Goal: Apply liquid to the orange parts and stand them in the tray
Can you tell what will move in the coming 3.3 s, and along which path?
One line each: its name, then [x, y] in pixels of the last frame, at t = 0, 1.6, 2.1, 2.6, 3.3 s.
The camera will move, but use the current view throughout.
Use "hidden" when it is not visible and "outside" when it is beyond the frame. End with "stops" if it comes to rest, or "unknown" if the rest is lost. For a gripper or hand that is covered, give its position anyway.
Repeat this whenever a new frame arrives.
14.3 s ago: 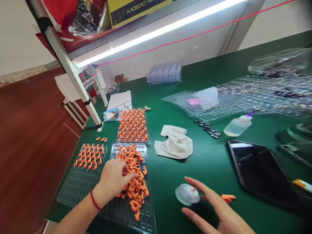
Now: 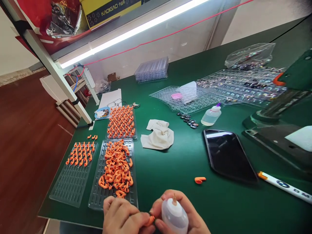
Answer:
translucent squeeze bottle with brown tip: hidden hidden hidden [167, 150] [181, 198]
white cloth: [158, 136] [158, 136] [158, 136] [158, 136] [155, 186]
orange plastic part: hidden hidden hidden [138, 210] [144, 207]

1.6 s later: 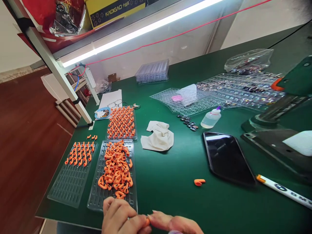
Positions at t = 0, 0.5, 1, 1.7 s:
translucent squeeze bottle with brown tip: hidden hidden [167, 151] [181, 199]
white cloth: [158, 137] [158, 137] [158, 137] [154, 187]
orange plastic part: hidden hidden [139, 211] [145, 208]

